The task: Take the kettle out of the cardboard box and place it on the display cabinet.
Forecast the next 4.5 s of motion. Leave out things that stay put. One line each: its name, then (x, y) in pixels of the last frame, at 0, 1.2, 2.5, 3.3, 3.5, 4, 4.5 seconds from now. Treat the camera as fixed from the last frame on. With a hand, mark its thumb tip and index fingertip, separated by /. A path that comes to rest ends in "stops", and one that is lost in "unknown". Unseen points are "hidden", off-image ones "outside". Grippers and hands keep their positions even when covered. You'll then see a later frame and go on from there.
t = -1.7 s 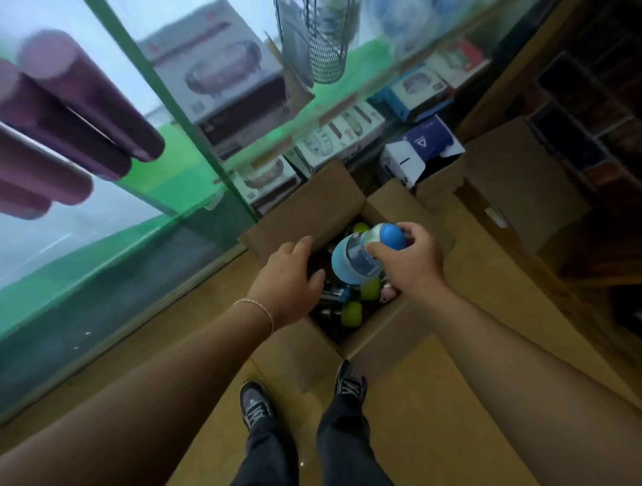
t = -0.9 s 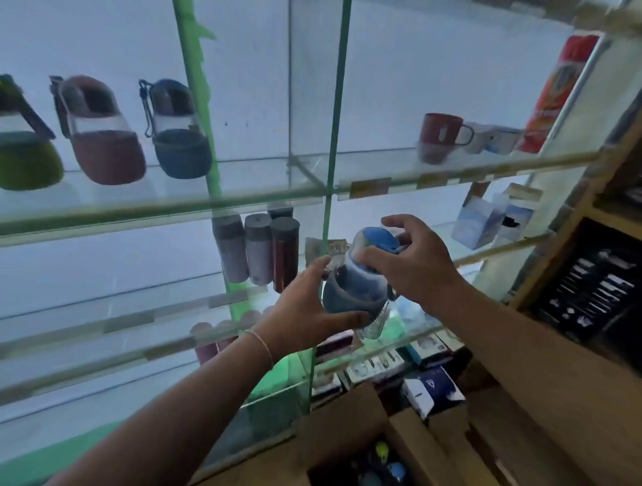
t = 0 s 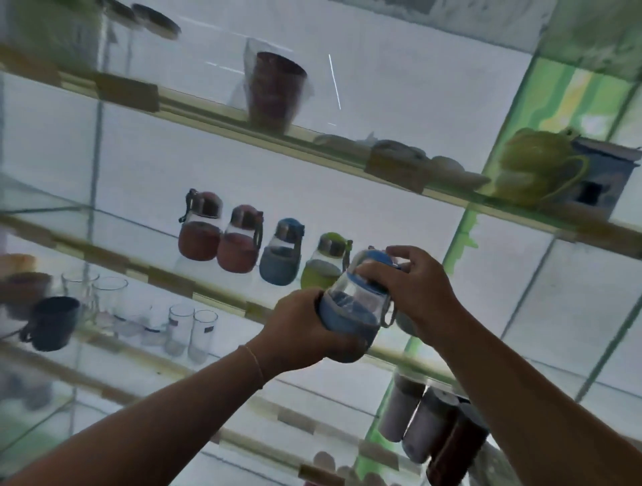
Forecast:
blue-sleeved glass bottle: (358, 304) (144, 199) (137, 207) hidden hidden hidden hidden
left hand: (363, 345)/(344, 316) (164, 224)/(140, 214) (234, 249)/(241, 240) (480, 398)/(493, 370) (555, 473)/(563, 442) outside outside
right hand: (357, 268)/(381, 252) (167, 212)/(189, 203) (255, 252)/(263, 249) (525, 400)/(523, 392) outside/(622, 479) outside outside

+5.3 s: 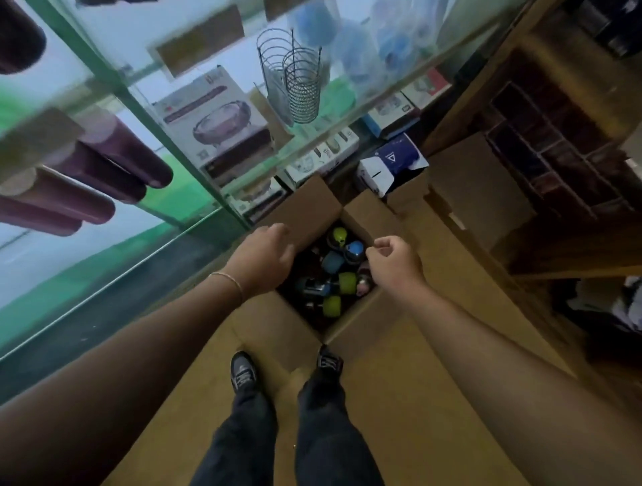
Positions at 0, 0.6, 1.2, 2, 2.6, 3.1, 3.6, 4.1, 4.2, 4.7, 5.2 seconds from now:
blue-sleeved glass bottle with sticker: (313, 288) (313, 288) (313, 288) (311, 283) (311, 251) (285, 227) hidden hidden hidden hidden hidden
left hand: (293, 244)/(287, 233) (298, 257)/(295, 246) (296, 269)/(293, 259) (293, 272)/(292, 262) (273, 247)/(271, 228) (231, 189)/(239, 128) unknown
right hand: (371, 246)/(373, 243) (334, 269)/(338, 264) (322, 282)/(328, 283) (314, 282)/(325, 275) (320, 246)/(341, 233) (319, 202)/(363, 174) unknown

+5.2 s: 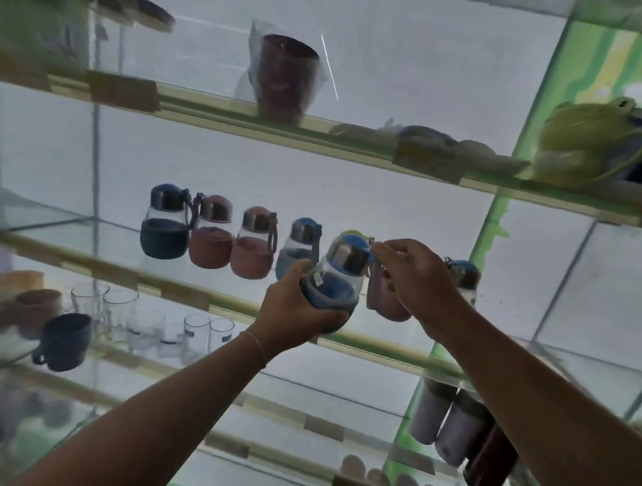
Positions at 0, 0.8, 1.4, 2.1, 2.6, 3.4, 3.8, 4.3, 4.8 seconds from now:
blue-sleeved glass bottle with sticker: (337, 280) (175, 227) (143, 224) (144, 225) (134, 222) (146, 227) hidden hidden hidden
left hand: (348, 312)/(327, 271) (197, 253)/(169, 221) (171, 244)/(132, 221) (166, 248)/(165, 225) (164, 246)/(131, 218) (301, 290)/(295, 273) (417, 334)/(413, 313) (587, 442)/(584, 415) outside
right hand: (375, 241)/(377, 250) (232, 238)/(226, 240) (203, 251)/(204, 251) (202, 252)/(204, 253) (204, 252)/(207, 252) (327, 279)/(328, 279) (457, 328)/(455, 326) outside outside

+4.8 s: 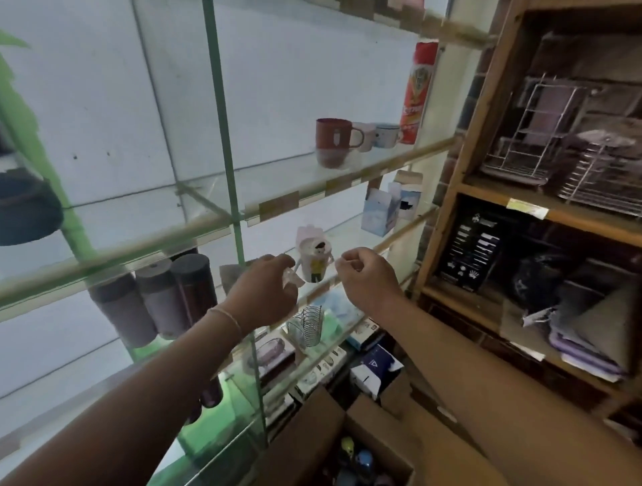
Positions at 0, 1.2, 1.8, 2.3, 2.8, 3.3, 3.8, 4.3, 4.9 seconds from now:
green-sleeved glass bottle: (346, 450) (346, 450) (344, 447) (344, 451) (353, 450) (350, 423) (329, 364) (318, 313) (170, 291)
left hand: (292, 282)/(295, 261) (343, 433)/(336, 420) (332, 459)/(326, 445) (329, 460)/(323, 448) (326, 470)/(318, 452) (333, 443)/(326, 412) (325, 400)/(310, 342) (331, 352)/(306, 302) (212, 335)/(164, 287)
right hand: (341, 259)/(341, 257) (369, 443)/(372, 441) (343, 451)/(349, 435) (347, 458)/(346, 439) (352, 457)/(357, 436) (350, 425)/(358, 396) (328, 355)/(344, 319) (308, 288)/(318, 246) (143, 256)/(158, 195)

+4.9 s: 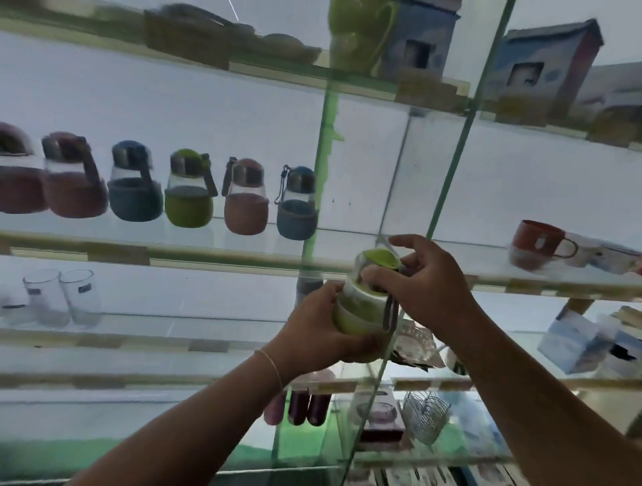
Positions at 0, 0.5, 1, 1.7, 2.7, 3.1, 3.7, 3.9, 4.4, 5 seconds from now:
green-sleeved glass bottle: (367, 298) (229, 229) (52, 175) outside outside outside hidden hidden hidden hidden
left hand: (375, 341)/(360, 295) (245, 264)/(224, 231) (79, 201)/(55, 175) outside (2, 202)/outside (112, 213)/(83, 194) (330, 274)/(325, 250) (384, 294)/(383, 277) (476, 336)/(477, 321) (472, 425)/(468, 419)
right hand: (366, 270)/(385, 238) (222, 198)/(247, 174) (49, 150)/(80, 131) (19, 178)/(43, 161) (91, 201)/(116, 188) (159, 211)/(179, 198) (375, 277)/(383, 267) (433, 303)/(439, 296) (523, 357)/(533, 351) (522, 473)/(529, 472)

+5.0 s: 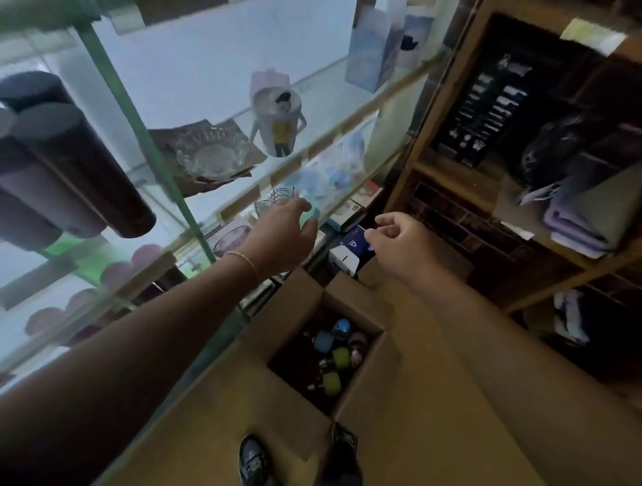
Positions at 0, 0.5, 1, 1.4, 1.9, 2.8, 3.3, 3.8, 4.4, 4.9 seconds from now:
blue-sleeved glass bottle: (341, 330) (341, 330) (341, 330) (340, 327) (338, 330) (339, 319) (344, 282) (318, 191) (135, 101) hidden
left hand: (315, 216)/(309, 209) (333, 282)/(327, 275) (329, 310)/(324, 303) (326, 323)/(321, 315) (322, 327)/(318, 320) (318, 306)/(316, 297) (324, 289)/(320, 258) (332, 249)/(306, 152) (217, 179)/(64, 7) unknown
right hand: (370, 227)/(374, 219) (370, 288)/(370, 283) (352, 320)/(354, 314) (339, 331)/(343, 320) (339, 335)/(341, 319) (338, 322)/(347, 305) (336, 278)/(354, 251) (314, 165)/(343, 113) outside unknown

